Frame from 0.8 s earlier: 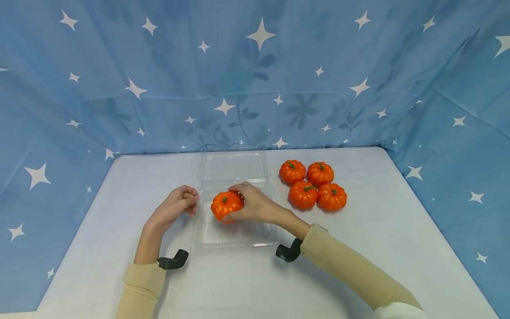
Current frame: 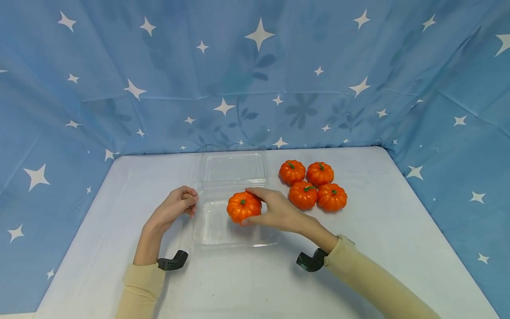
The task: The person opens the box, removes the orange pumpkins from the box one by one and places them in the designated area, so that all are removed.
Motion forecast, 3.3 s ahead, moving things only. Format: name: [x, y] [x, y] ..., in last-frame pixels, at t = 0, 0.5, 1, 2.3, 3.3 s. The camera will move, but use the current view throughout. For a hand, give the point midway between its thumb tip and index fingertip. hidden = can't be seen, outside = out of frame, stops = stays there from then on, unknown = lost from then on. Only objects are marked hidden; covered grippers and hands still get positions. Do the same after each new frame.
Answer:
small orange pumpkin: [244, 207] [257, 208] [284, 208] [316, 218] [314, 220]
right hand: [247, 206] [262, 207] [289, 208] [323, 219] [320, 219]

